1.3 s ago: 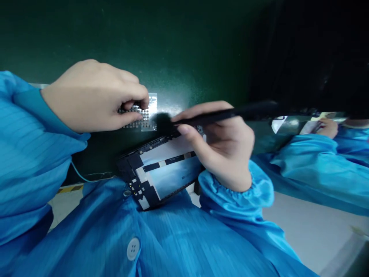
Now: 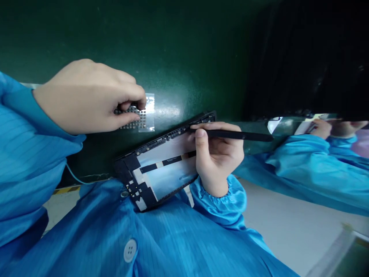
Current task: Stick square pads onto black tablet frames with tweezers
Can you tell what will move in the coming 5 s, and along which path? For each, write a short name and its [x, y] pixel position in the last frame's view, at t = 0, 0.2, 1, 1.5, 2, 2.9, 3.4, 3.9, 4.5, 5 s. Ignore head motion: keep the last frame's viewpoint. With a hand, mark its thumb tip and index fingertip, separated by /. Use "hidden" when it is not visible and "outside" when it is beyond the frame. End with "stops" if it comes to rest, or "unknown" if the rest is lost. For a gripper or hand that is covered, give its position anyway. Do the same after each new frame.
black tweezers: [231, 135] [238, 127] [180, 80] [249, 180] [257, 195] hidden hidden [307, 174] [174, 69] [160, 76]
clear sheet of square pads: [133, 117] [132, 118] [131, 119] [103, 115] [103, 115] [42, 125] outside outside [18, 97] [19, 88]
black tablet frame: [167, 163] [167, 163] [167, 163] [182, 162] [184, 162] outside outside stops
black tablet frame: hidden hidden hidden hidden hidden hidden hidden [179, 115] [152, 157] [152, 157]
left hand: [155, 114]/[128, 107] [154, 110]/[128, 106] [138, 114]/[129, 101] [167, 175]/[146, 143] [173, 177]/[146, 147] [150, 112]/[140, 99] [120, 46]/[112, 50] [149, 99]/[149, 83] [120, 108]/[125, 106] [121, 105]/[126, 105]
right hand: [198, 133]/[204, 127] [193, 127]/[198, 119] [154, 102]/[162, 93] [225, 176]/[231, 174] [229, 182]/[235, 179] outside unknown

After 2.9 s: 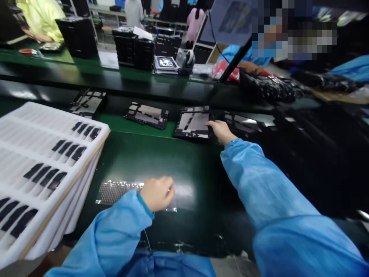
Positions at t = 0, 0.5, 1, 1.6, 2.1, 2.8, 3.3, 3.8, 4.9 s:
black tweezers: hidden hidden [278, 251] [185, 179] [180, 179] [183, 218] [186, 205] [184, 187] [187, 217]
clear sheet of square pads: [130, 194] [122, 193] [122, 193] [132, 184] [132, 181] [160, 192] stops
black tablet frame: [194, 123] [181, 122] [181, 122] [181, 122] [181, 122] hidden hidden hidden hidden
black tablet frame: [147, 115] [141, 113] [190, 198] [179, 226] stops
left hand: [176, 193]/[170, 185] [164, 167]/[160, 166] [175, 190]/[175, 181] [160, 189]/[162, 188] [160, 188]/[162, 188] [161, 189]/[163, 186] [160, 188]/[163, 186] [160, 188]/[162, 187] [164, 189]/[164, 189]
right hand: [205, 118]/[207, 120] [148, 113]/[151, 116] [280, 229]/[263, 242] [173, 188]/[173, 182] [170, 188]/[170, 185] [169, 223]/[169, 214] [172, 213]/[170, 204] [173, 192]/[174, 190] [173, 221]/[173, 214]

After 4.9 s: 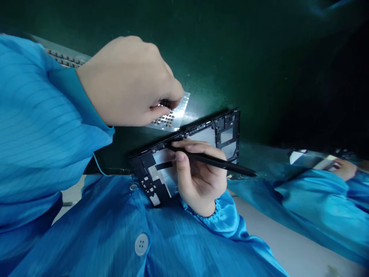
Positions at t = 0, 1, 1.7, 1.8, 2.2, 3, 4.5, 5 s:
black tweezers: [212, 161] [273, 106] [277, 136] [258, 109] [227, 101] [282, 128] [280, 182] [278, 185]
clear sheet of square pads: [164, 115] [161, 115] [156, 112] [157, 112] [157, 115] [151, 113] [86, 80] [86, 80]
black tablet frame: [183, 158] [183, 158] [183, 158] [183, 158] [183, 158] [183, 158] [188, 154] [178, 149]
left hand: [166, 103]/[163, 103] [163, 97]/[161, 102] [187, 99]/[166, 103] [183, 100]/[167, 103] [178, 98]/[163, 103] [182, 100]/[166, 100] [179, 177]/[155, 146] [174, 174]/[148, 142]
right hand: [176, 157]/[183, 152] [220, 109]/[227, 103] [218, 131]/[229, 121] [202, 123]/[205, 113] [184, 119]/[186, 111] [232, 124]/[237, 120] [249, 175]/[255, 173] [240, 174]/[251, 173]

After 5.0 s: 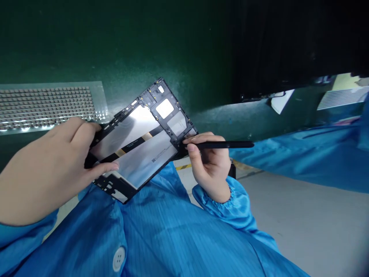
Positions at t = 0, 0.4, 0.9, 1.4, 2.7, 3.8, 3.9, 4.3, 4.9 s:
black tweezers: [219, 145] hidden hidden hidden [72, 45] [110, 130] [113, 129] [103, 114] [55, 29]
clear sheet of square pads: [52, 108] [52, 108] [66, 116] [82, 111] [104, 109] [110, 105] [110, 104] [112, 106] [112, 113]
black tablet frame: [141, 142] [160, 151] outside outside outside hidden hidden hidden hidden
black tablet frame: hidden outside outside hidden [111, 137] stops
left hand: [114, 166]/[93, 144] [135, 173]/[129, 144] [71, 100]/[59, 86] outside [62, 94]/[73, 91] [50, 84]/[66, 84] [49, 83]/[66, 85] [47, 87]/[68, 88] [48, 91]/[72, 90]
right hand: [189, 146]/[190, 141] [162, 186]/[170, 169] outside unknown

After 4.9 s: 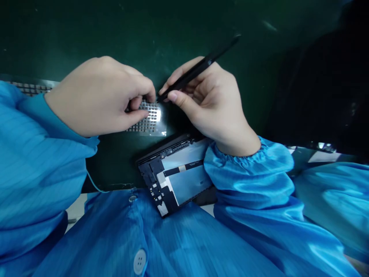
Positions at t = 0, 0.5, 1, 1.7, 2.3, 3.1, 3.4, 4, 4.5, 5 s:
black tweezers: [199, 68] [224, 160] [228, 116] [250, 81] [267, 143] [204, 72] [309, 128] [294, 133] [199, 81] [305, 156]
clear sheet of square pads: [143, 119] [145, 118] [145, 119] [145, 118] [143, 119] [141, 120] [139, 118] [137, 118] [140, 119] [79, 101]
black tablet frame: [182, 171] [182, 171] [182, 171] [182, 171] [182, 171] [182, 171] [182, 171] [182, 171] [182, 171] [207, 165]
left hand: [144, 106]/[147, 102] [152, 107]/[147, 104] stops
right hand: [155, 95]/[169, 81] [192, 160]/[202, 152] [179, 131]/[185, 120] [206, 97]/[207, 96] [220, 138]/[229, 129] [171, 98]/[177, 90] [252, 122]/[261, 119] [225, 130]/[234, 122] [161, 109]/[166, 99] [267, 156]/[272, 152]

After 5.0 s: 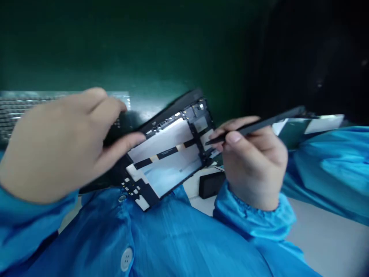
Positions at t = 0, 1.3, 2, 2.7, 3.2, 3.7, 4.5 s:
black tweezers: [254, 127] [287, 132] hidden hidden [178, 80] [131, 84] [152, 160]
clear sheet of square pads: [58, 104] [58, 104] [58, 104] [58, 104] [62, 117] [55, 120] [118, 121]
black tablet frame: [167, 152] [198, 104] hidden hidden hidden hidden hidden
black tablet frame: hidden hidden hidden [119, 73] [152, 168] stops
left hand: [139, 138]/[124, 120] [120, 121]/[111, 94] [92, 89]/[90, 91] [63, 35]/[85, 49] [103, 109]/[110, 103] [103, 110]/[110, 111] [109, 104]/[105, 104]
right hand: [223, 133]/[227, 129] [232, 115]/[226, 114] unknown

